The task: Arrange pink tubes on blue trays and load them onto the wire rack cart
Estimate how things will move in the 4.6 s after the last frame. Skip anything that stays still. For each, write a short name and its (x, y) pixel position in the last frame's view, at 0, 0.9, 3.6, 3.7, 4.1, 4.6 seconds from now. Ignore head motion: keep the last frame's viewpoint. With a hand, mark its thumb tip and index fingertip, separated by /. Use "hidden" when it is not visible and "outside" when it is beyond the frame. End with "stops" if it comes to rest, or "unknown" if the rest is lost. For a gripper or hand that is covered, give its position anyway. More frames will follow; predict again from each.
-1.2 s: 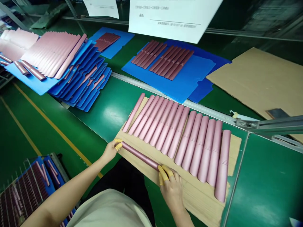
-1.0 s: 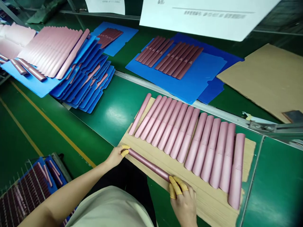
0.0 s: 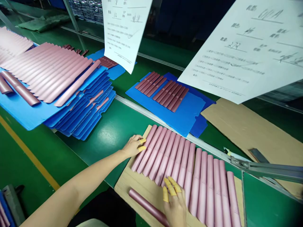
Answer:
pink tube: (180, 100) (181, 100) hidden hidden outside outside
left hand: (143, 147)/(145, 140) (129, 133)/(132, 126) unknown
right hand: (166, 189)/(166, 180) (175, 107)/(176, 110) unknown

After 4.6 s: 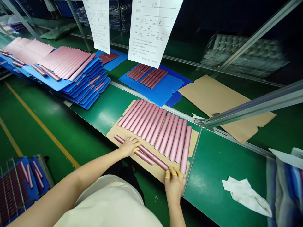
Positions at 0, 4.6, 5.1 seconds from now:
left hand: (138, 148)/(141, 144) (151, 102)/(153, 102) (155, 107)/(157, 108)

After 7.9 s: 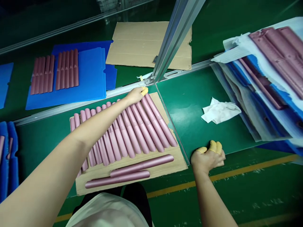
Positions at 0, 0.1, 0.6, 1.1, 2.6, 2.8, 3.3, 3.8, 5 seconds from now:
cardboard tray sheet: (125, 144) (125, 144) (125, 144) (125, 144) (125, 144) (125, 144) (125, 144) (125, 144) (133, 147)
pink tube: (142, 166) (142, 166) (142, 166) (153, 165) (145, 168) stops
pink tube: (160, 120) (161, 120) (162, 120) (162, 120) (163, 126) stops
row of pink tubes: (118, 132) (118, 132) (121, 128) (128, 131) (128, 131) (128, 131) (128, 131) (124, 134) (126, 136)
left hand: (148, 91)/(149, 92) (149, 93)/(150, 92) (153, 135)/(153, 134) (158, 172)/(162, 169) (149, 98)/(150, 98) (161, 107)/(160, 99) (170, 122)/(174, 116) (122, 124)/(120, 116) (100, 92)/(108, 100)
right hand: (204, 149)/(211, 140) (204, 149)/(211, 140) (205, 149)/(212, 140) (202, 148)/(209, 139) (178, 143)/(174, 138) (177, 144)/(175, 138) (173, 152)/(176, 140) (174, 141)/(175, 131) (172, 131)/(168, 126)

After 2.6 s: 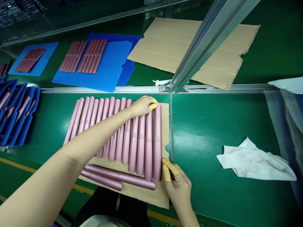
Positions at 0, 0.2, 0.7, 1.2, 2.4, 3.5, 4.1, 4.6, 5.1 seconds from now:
cardboard tray sheet: (121, 148) (121, 148) (121, 148) (121, 148) (118, 148) (111, 146) (117, 146) (120, 148) (120, 148)
left hand: (155, 105)/(156, 106) (162, 120)/(165, 111) (167, 142)/(175, 137) (114, 122)/(116, 113) (104, 83)/(113, 94) (62, 96)/(78, 95) (68, 126)/(73, 116) (58, 152)/(63, 149) (61, 157)/(65, 156)
right hand: (165, 168)/(163, 161) (165, 169)/(164, 162) (155, 176)/(164, 164) (162, 165)/(166, 154) (165, 152)/(163, 145) (160, 146)/(162, 141) (164, 147)/(165, 143) (167, 148)/(172, 140) (162, 135)/(165, 131)

